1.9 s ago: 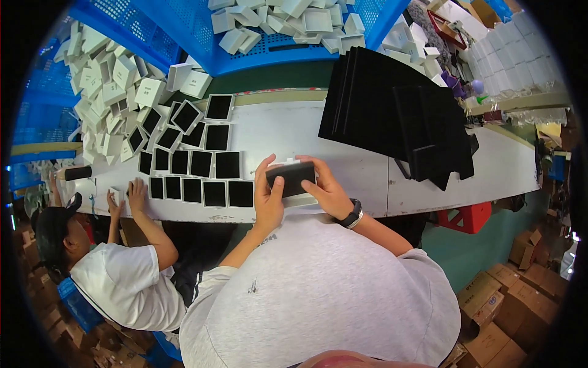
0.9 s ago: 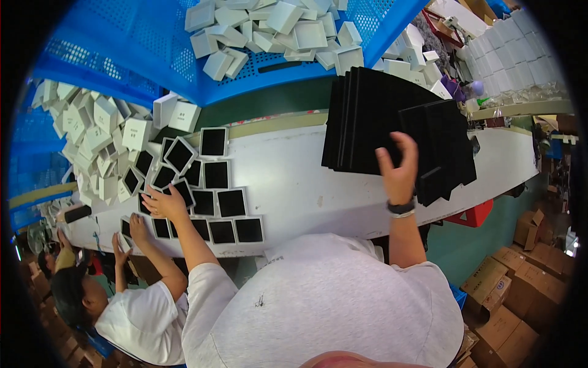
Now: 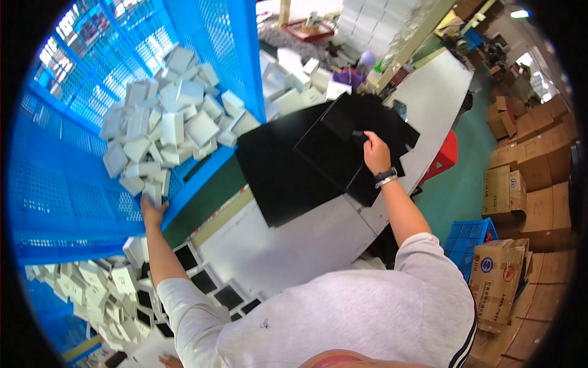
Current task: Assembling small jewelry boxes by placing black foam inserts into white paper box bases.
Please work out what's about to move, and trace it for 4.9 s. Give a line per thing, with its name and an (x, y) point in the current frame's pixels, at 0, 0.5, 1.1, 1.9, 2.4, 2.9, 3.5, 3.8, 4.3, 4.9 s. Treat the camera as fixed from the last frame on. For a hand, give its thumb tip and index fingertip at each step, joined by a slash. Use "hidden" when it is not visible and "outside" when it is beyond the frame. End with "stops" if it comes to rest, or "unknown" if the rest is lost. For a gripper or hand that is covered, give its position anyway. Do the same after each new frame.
white paper box base: (153, 193) (159, 198) (283, 255) (304, 281) (304, 283) (295, 274) (206, 316) stops
black foam insert: (358, 138) (341, 156) (280, 263) (302, 278) (305, 280) (295, 270) (206, 316) stops
white paper box base: hidden hidden (141, 177) (141, 177) (141, 177) (141, 177) (141, 177) (141, 177) (150, 174) (226, 285)
black foam insert: hidden hidden hidden hidden hidden hidden hidden hidden (342, 149) (238, 287)
left hand: (165, 202)/(144, 190) (175, 209)/(149, 203) (278, 286)/(285, 268) (296, 294)/(291, 282) (288, 290)/(281, 278) (296, 298)/(266, 278) (187, 304)/(169, 303) (159, 204)/(142, 198) (146, 182)/(138, 181) (222, 285)/(207, 269)
right hand: (367, 143)/(365, 135) (359, 142)/(356, 139) (300, 287)/(282, 279) (308, 281)/(297, 265) (307, 286)/(299, 265) (307, 293)/(298, 271) (318, 196)/(324, 170) (324, 167)/(328, 147) (348, 159)/(350, 147) (266, 287)/(242, 285)

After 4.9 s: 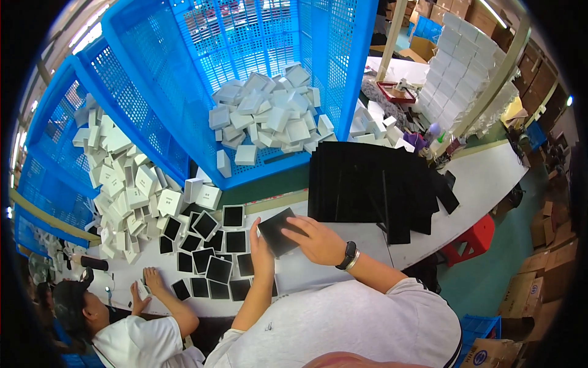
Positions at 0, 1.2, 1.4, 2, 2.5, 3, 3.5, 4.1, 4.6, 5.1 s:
white paper box base: (266, 234) (304, 260) (259, 262) hidden hidden hidden hidden hidden hidden (210, 266)
black foam insert: (280, 232) (305, 264) (258, 263) hidden hidden hidden hidden hidden hidden (210, 266)
white paper box base: (223, 164) (223, 164) (223, 164) (219, 159) (262, 184) (306, 235) (340, 214) (342, 205) (309, 260) (287, 268)
black foam insert: hidden hidden hidden (378, 179) (377, 191) (360, 189) (362, 185) (434, 187) (376, 203) (339, 256)
left hand: (264, 232)/(258, 217) (293, 252)/(292, 248) (246, 252)/(248, 248) (225, 163)/(219, 153) (259, 199)/(252, 188) (300, 251)/(302, 245) (340, 223)/(340, 206) (331, 216)/(333, 211) (293, 259)/(298, 259) (278, 271)/(279, 269)
right hand: (300, 245)/(285, 230) (309, 250)/(309, 245) (327, 233)/(329, 222) (384, 202)/(389, 192) (388, 194)/(386, 192) (375, 191)/(369, 183) (373, 205)/(371, 193) (439, 188)/(438, 171) (384, 216)/(387, 207) (350, 266)/(342, 261)

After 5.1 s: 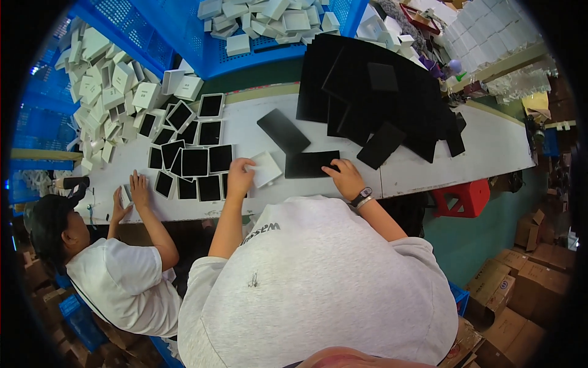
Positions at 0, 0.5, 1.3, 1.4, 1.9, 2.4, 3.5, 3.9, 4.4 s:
white paper box base: (265, 169) (306, 179) (303, 161) (305, 160) (293, 168) (185, 124) (200, 133) stops
black foam insert: (323, 164) (324, 161) (303, 163) (305, 161) (294, 170) (260, 156) (200, 133) stops
white paper box base: (238, 45) (238, 45) (238, 45) (238, 45) (238, 45) (238, 45) (267, 96) (231, 121) (292, 146)
black foam insert: (296, 166) (296, 166) hidden hidden hidden (290, 167) (317, 135) (325, 159) (337, 174)
black foam insert: (292, 140) (292, 140) (292, 140) (292, 140) (292, 140) (292, 140) (290, 125) (288, 148) (320, 142)
black foam insert: (274, 123) (274, 123) (274, 123) (274, 123) (274, 123) (274, 123) (272, 135) (261, 165) (306, 210)
left hand: (252, 171)/(254, 168) (298, 176)/(304, 173) (299, 164)/(287, 136) (295, 164)/(281, 135) (281, 154)/(278, 147) (178, 116)/(160, 110) (240, 110)/(273, 99) (226, 156)/(239, 123) (274, 155)/(294, 148)
right hand: (334, 177)/(326, 169) (329, 168)/(332, 161) (310, 155)/(312, 135) (309, 154)/(312, 138) (300, 156)/(301, 151) (291, 168)/(306, 144) (325, 122)/(323, 111) (322, 160)/(316, 145) (341, 164)/(337, 156)

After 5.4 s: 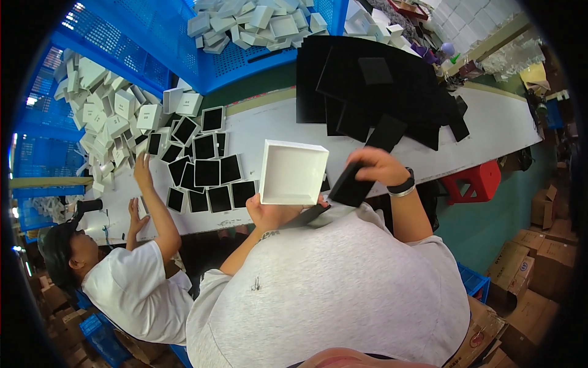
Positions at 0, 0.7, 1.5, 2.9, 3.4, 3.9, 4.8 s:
white paper box base: (293, 173) (299, 163) (299, 160) hidden (207, 144) stops
black foam insert: (352, 185) (303, 162) (304, 167) hidden (207, 144) stops
white paper box base: hidden hidden hidden hidden (267, 82) (263, 130) (284, 146)
black foam insert: hidden hidden hidden (320, 186) (318, 104) (266, 131) (284, 148)
left hand: (256, 197)/(299, 163) (273, 193)/(287, 176) (306, 176)/(297, 160) (264, 31)/(243, 15) (254, 73)/(246, 65) (256, 128)/(244, 119) (275, 153)/(263, 125)
right hand: (360, 178)/(350, 166) (320, 148)/(319, 118) (321, 150)/(315, 129) (329, 191)/(324, 176) (329, 116)/(318, 101) (282, 152)/(271, 119) (293, 144)/(295, 123)

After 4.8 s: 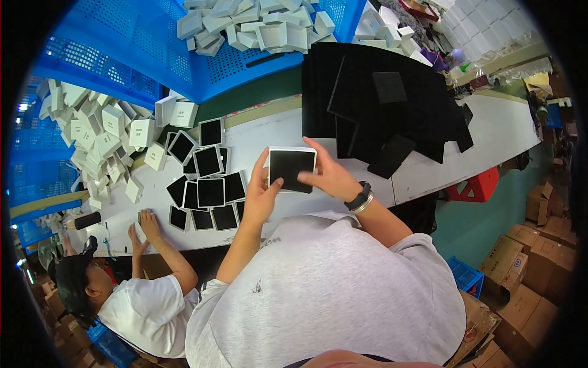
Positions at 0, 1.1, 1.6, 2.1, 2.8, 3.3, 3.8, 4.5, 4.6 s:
white paper box base: (292, 169) (253, 165) stops
black foam insert: (292, 171) (253, 165) stops
white paper box base: hidden hidden (237, 63) (247, 158) (293, 198) (305, 201) (309, 197) (214, 173) (214, 173)
black foam insert: hidden (334, 188) (352, 147) (272, 154) (296, 206) (305, 209) (309, 198) (214, 173) (214, 173)
white paper box base: hidden hidden (255, 57) (252, 117) (252, 117) (252, 117) (252, 117) (251, 118) (256, 117)
left hand: (284, 181)/(269, 149) (241, 62)/(224, 52) (232, 74)/(230, 73) (269, 188)/(253, 163) (271, 194)/(283, 190) (299, 200)/(292, 190) (308, 212)/(293, 182) (242, 119)/(227, 113) (250, 121)/(240, 118)
right hand: (303, 171)/(304, 144) (338, 197)/(337, 170) (350, 157)/(347, 137) (284, 186)/(265, 164) (326, 227)/(321, 219) (315, 210)/(311, 187) (318, 192)/(321, 170) (361, 148)/(383, 124) (355, 153)/(375, 120)

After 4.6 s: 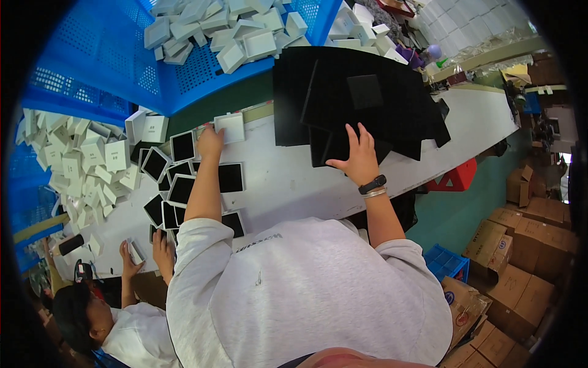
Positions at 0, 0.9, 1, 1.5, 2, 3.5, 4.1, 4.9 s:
white paper box base: (229, 128) (326, 97) (324, 97) (285, 158) (289, 203) (176, 178) stops
black foam insert: hidden (337, 158) (362, 174) (300, 167) (290, 205) (176, 177) stops
white paper box base: (231, 57) (231, 57) (231, 57) (231, 57) (231, 57) (231, 57) (236, 96) (251, 146)
black foam insert: (365, 92) (365, 92) (365, 92) (365, 92) (365, 92) (352, 85) (361, 90) (320, 180)
left hand: (223, 132)/(212, 129) (313, 101)/(313, 98) (310, 101)/(308, 99) (280, 168)/(271, 150) (291, 211)/(276, 186) (218, 80)/(218, 88) (234, 115)/(234, 118) (238, 154)/(237, 151)
right hand: (331, 161)/(351, 126) (350, 164)/(337, 150) (365, 178)/(358, 162) (307, 201)/(301, 175) (313, 201)/(303, 173) (343, 100)/(368, 74) (358, 102)/(366, 89) (335, 179)/(320, 167)

